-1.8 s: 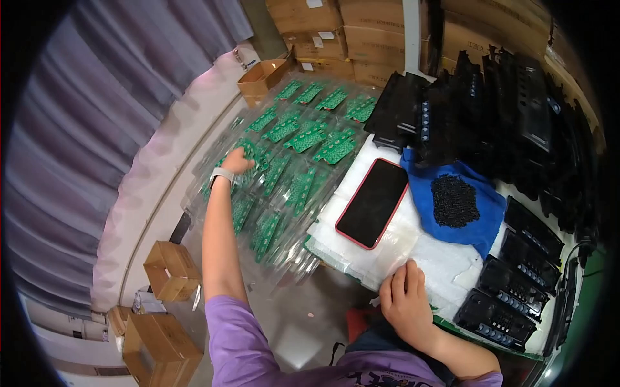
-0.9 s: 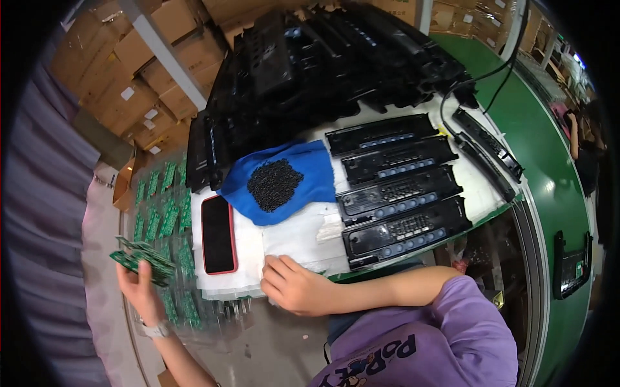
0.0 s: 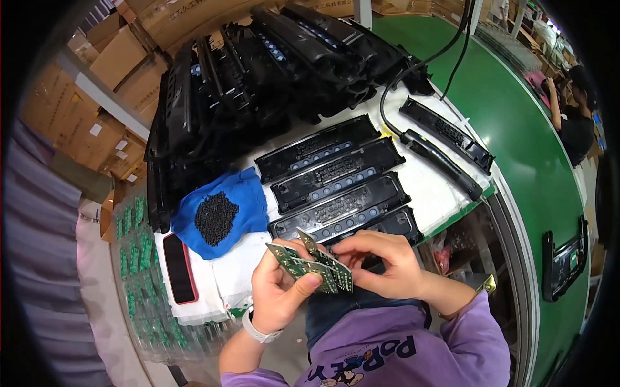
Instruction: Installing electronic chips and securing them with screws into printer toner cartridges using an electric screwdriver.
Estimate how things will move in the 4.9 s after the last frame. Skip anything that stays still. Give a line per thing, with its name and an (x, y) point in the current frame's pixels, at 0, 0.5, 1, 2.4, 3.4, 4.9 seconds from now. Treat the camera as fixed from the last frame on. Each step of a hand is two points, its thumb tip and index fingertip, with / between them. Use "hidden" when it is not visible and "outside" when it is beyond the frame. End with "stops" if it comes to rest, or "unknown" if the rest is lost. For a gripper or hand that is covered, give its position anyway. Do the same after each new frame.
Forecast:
green circuit board: (325, 258) (345, 200) (347, 141) (333, 178) (339, 175) (339, 175)
green circuit board: (308, 268) (300, 219) (266, 197) (269, 205) (295, 221) (339, 219)
green circuit board: (302, 271) (291, 224) (262, 202) (266, 213) (228, 215) (255, 213)
left hand: (320, 276)/(305, 258) (300, 211)/(290, 193) (250, 187)/(254, 178) (252, 199)/(259, 189) (203, 200)/(227, 175) (235, 203)/(265, 173)
right hand: (348, 270)/(336, 248) (383, 195)/(374, 181) (371, 141)/(361, 118) (345, 168)/(328, 147) (318, 208)/(310, 197) (356, 209)/(336, 179)

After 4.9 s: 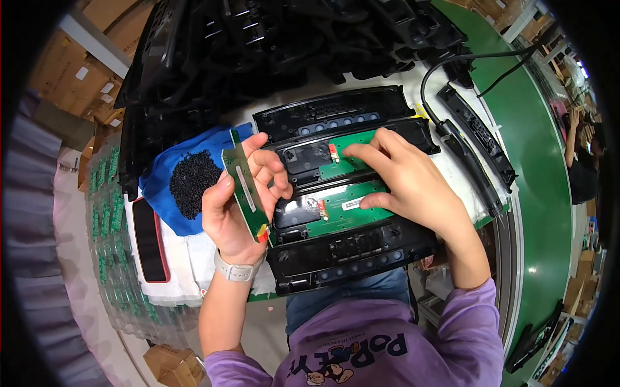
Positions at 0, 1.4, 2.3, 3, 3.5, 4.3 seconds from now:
green circuit board: (246, 189) (358, 263) (361, 256) stops
black electric screwdriver: (472, 166) (472, 166) (472, 166) (462, 150) (572, 139) (513, 49)
left hand: (220, 175)/(266, 135) (339, 222)/(345, 202) (233, 163)/(227, 160) (181, 163)/(179, 165) (267, 122)/(282, 119) (301, 142)/(316, 147)
right hand: (373, 198)/(358, 158) (377, 249)/(369, 243) (449, 217)/(453, 207) (464, 172)/(472, 149) (600, 168)/(546, 68) unknown

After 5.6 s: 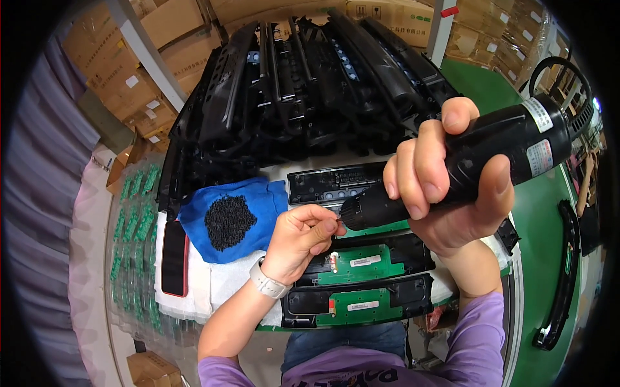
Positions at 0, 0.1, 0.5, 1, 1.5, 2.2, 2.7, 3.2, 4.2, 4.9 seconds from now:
black electric screwdriver: (460, 163) (455, 161) (389, 136) (387, 137) (367, 152) (453, 149) (435, 147) (381, 173) (446, 132) (426, 130)
left hand: (331, 220)/(338, 218) (332, 220)/(338, 218) (299, 192)/(310, 194) (306, 195)/(318, 207) (324, 207)/(321, 208) (329, 214)/(325, 217) (333, 215)/(334, 220) (302, 192)/(307, 188) (291, 193)/(296, 206) (302, 206)/(306, 213)
right hand: (526, 170)/(449, 114) (521, 159)/(446, 106) (346, 153)/(353, 134) (343, 153)/(350, 136) (327, 174)/(337, 158) (475, 120)/(442, 100) (455, 107)/(417, 98) (332, 201)/(336, 173) (442, 124)/(416, 134) (437, 118)/(412, 134)

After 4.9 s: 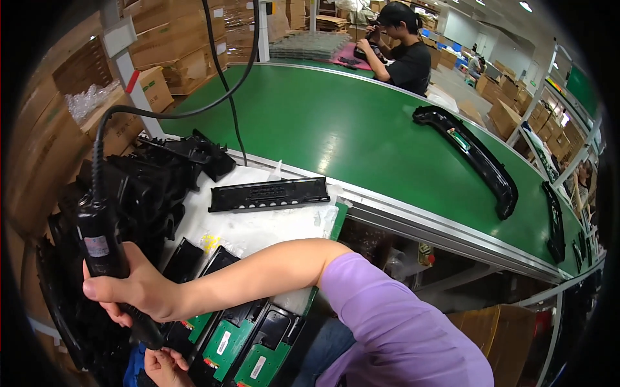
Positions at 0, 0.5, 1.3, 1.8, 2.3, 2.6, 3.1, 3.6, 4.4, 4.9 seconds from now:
black electric screwdriver: (111, 269) (101, 282) (124, 297) (142, 311) (145, 331) (124, 296) (120, 270) (123, 265) (120, 262) (125, 274)
left hand: (156, 348)/(166, 348) (138, 353)/(145, 336) (153, 339)/(156, 331) (154, 336)/(159, 326) (154, 336)/(160, 327) (163, 337)/(174, 331) (167, 344)/(179, 347) (168, 344)/(176, 343) (156, 346)/(151, 341) (154, 342)/(154, 335)
right hand: (87, 285)/(102, 291) (95, 317)/(101, 304) (139, 338)/(131, 323) (156, 351)/(137, 333) (145, 348)/(138, 335) (112, 281)/(106, 282) (100, 295)/(108, 292) (99, 287)/(111, 289) (118, 303)/(123, 290) (125, 315)/(128, 297)

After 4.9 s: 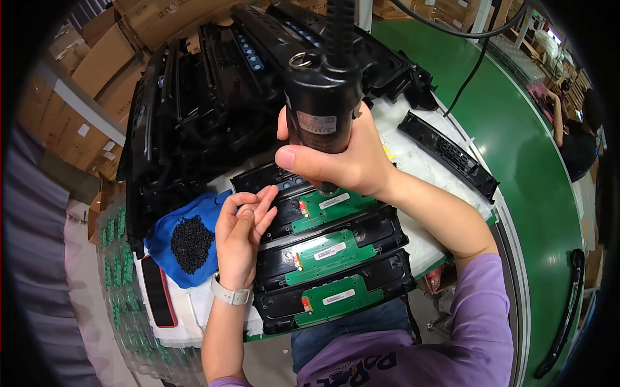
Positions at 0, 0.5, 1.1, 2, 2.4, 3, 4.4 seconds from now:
black electric screwdriver: (323, 116) (307, 114) (364, 148) (395, 122) (395, 126) (365, 156) (371, 164)
left hand: (249, 204)/(256, 197) (262, 203)/(270, 195) (254, 205)/(291, 194) (286, 221)/(293, 220) (289, 224)/(297, 223) (305, 232)/(303, 222) (191, 241)/(173, 244)
right hand: (282, 159)/(295, 143) (276, 155)/(288, 144) (378, 143)/(321, 119) (427, 81)/(356, 73) (421, 91)/(349, 84) (311, 203)/(313, 169) (337, 227)/(341, 191)

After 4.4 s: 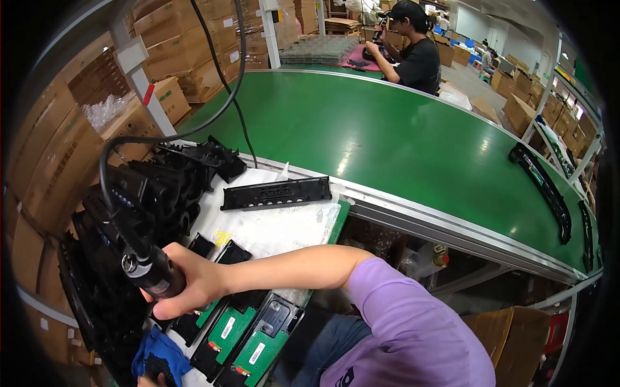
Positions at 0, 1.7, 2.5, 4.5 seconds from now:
black electric screwdriver: (160, 276) hidden (143, 228) hidden
left hand: (163, 374)/(155, 382) (169, 324)/(178, 323) (174, 332)/(190, 331) (177, 320)/(185, 320)

